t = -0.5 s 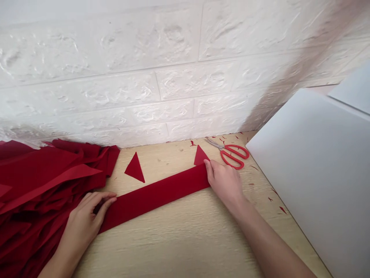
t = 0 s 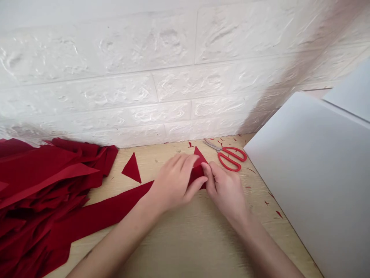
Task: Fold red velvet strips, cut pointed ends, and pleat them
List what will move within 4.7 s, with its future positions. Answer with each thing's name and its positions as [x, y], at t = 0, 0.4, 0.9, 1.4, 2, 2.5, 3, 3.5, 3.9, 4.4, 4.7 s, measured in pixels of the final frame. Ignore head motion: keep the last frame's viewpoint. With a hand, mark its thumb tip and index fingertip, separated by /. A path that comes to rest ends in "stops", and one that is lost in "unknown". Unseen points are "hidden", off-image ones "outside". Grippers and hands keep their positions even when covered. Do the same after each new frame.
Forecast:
long red velvet strip: [130, 202] [140, 195] [132, 196] [119, 197] [102, 188] [101, 190] [97, 192] [104, 190] stops
red-handled scissors: [225, 154] [225, 154] [225, 154] [221, 158] [200, 174] [188, 180] [183, 173] [185, 174] stops
left hand: [199, 175]/[194, 165] [202, 163]/[196, 172] [195, 157]/[187, 167] [185, 146]/[176, 159] [160, 127]/[150, 142] [162, 129]/[153, 144] [163, 129]/[151, 144] [168, 131]/[156, 145] stops
right hand: [204, 163]/[208, 179] [243, 149]/[224, 160] [220, 153]/[220, 163] [225, 159]/[229, 162] [200, 171]/[187, 173] [179, 189]/[176, 181] [173, 168]/[176, 181] [176, 169]/[180, 183] [172, 176]/[177, 185] [176, 174]/[181, 187] [177, 172]/[182, 189]

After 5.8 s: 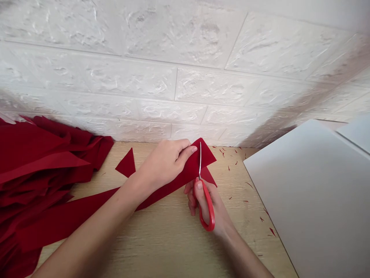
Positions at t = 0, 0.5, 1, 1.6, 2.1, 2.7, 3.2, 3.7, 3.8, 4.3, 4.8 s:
red-handled scissors: [202, 185] [203, 184] [205, 183] [203, 183] [206, 184] [204, 183] [212, 183] [207, 189] stops
left hand: [194, 146]/[179, 159] [196, 150]/[181, 162] [198, 154]/[183, 166] [198, 157]/[183, 168] [198, 157]/[183, 168] [199, 158]/[184, 169] [197, 155]/[184, 169] [196, 149]/[182, 161] [196, 149]/[183, 162] stops
right hand: [193, 177]/[189, 196] [192, 179]/[194, 197] [193, 177]/[195, 197] [192, 179]/[195, 199] [199, 177]/[195, 198] [195, 178]/[195, 200] [203, 178]/[196, 198] [197, 184]/[197, 197] [194, 184]/[196, 198] [195, 186]/[202, 202] [199, 183]/[203, 201]

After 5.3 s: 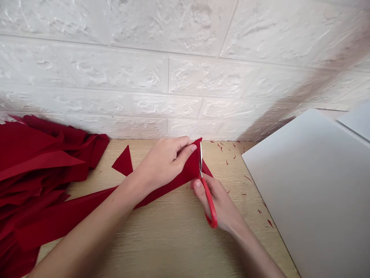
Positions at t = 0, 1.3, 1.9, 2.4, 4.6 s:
long red velvet strip: [110, 193] [111, 192] [111, 192] [112, 192] [132, 214]
red-handled scissors: [203, 182] [202, 181] [203, 180] [203, 180] [229, 158]
left hand: [194, 146]/[181, 160] [193, 146]/[180, 159] [194, 147]/[180, 160] [196, 150]/[181, 162] [107, 235]/[121, 212]
right hand: [186, 178]/[200, 192] [185, 181]/[199, 198] [185, 180]/[198, 199] [186, 180]/[200, 199] [212, 158]/[219, 160]

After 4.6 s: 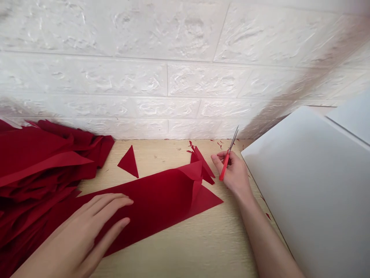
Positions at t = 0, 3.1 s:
left hand: [117, 225]/[128, 205] [132, 215]/[116, 198]

